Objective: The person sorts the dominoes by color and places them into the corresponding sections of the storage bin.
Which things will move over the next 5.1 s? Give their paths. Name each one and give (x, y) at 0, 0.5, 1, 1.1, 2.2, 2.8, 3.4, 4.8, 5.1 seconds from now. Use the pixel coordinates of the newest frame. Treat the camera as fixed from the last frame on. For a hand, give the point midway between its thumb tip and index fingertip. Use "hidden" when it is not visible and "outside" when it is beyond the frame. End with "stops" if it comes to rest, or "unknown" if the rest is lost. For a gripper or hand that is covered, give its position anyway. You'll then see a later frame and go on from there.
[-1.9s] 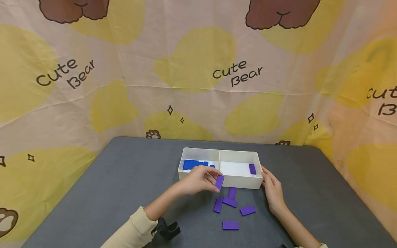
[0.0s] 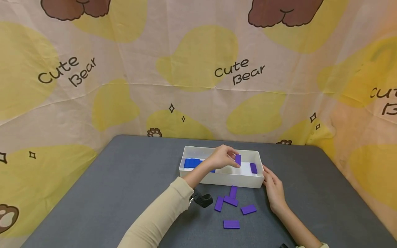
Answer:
purple domino: (238, 160) (242, 161) (247, 163) (247, 163) (247, 167) stops
left hand: (238, 162) (242, 162) (246, 164) (247, 165) (246, 170) (246, 169) (246, 167) (241, 165) (238, 169)

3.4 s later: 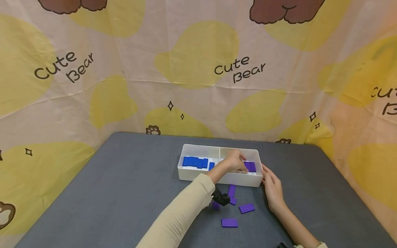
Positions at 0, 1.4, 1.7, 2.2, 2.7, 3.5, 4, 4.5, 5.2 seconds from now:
purple domino: (216, 206) (216, 206) (216, 206) (216, 206) (216, 206) (216, 206) (218, 204) (218, 202) (221, 196)
left hand: (245, 166) (240, 164) (237, 168) (229, 177) (222, 189) (216, 200) (216, 205) (216, 204) (219, 197)

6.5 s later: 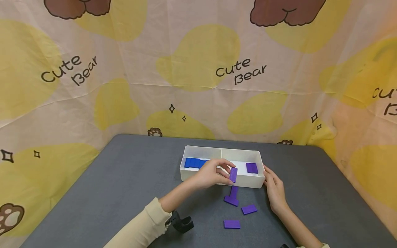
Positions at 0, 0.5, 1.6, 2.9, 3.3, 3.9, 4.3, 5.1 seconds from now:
purple domino: (233, 175) (240, 166) (246, 161) (245, 165) (245, 166) stops
left hand: (232, 177) (239, 167) (245, 163) (244, 167) (243, 168) (243, 169) (243, 168) (245, 164)

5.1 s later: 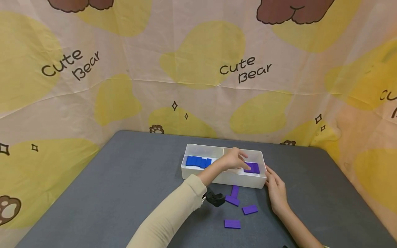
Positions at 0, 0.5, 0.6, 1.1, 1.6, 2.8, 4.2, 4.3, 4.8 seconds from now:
purple domino: (233, 224) (233, 224) (233, 224) (233, 224) (233, 224) (233, 225) (235, 220) (235, 218) (237, 210)
left hand: (247, 164) (248, 163) (247, 163) (244, 170) (241, 190) (232, 220) (231, 221) (232, 220) (235, 212)

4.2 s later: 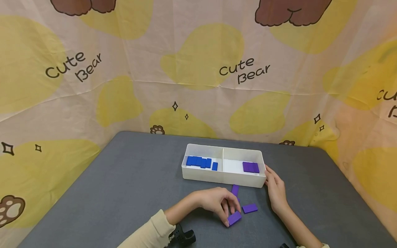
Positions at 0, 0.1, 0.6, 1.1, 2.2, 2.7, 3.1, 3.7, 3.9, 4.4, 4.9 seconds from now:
purple domino: (234, 218) (234, 217) (237, 209) (238, 203) (244, 179) (245, 171) (246, 165) (246, 162) stops
left hand: (231, 220) (232, 218) (235, 210) (237, 205) (243, 182) (244, 173) (245, 167) (245, 160) (244, 160) (243, 160) (241, 162)

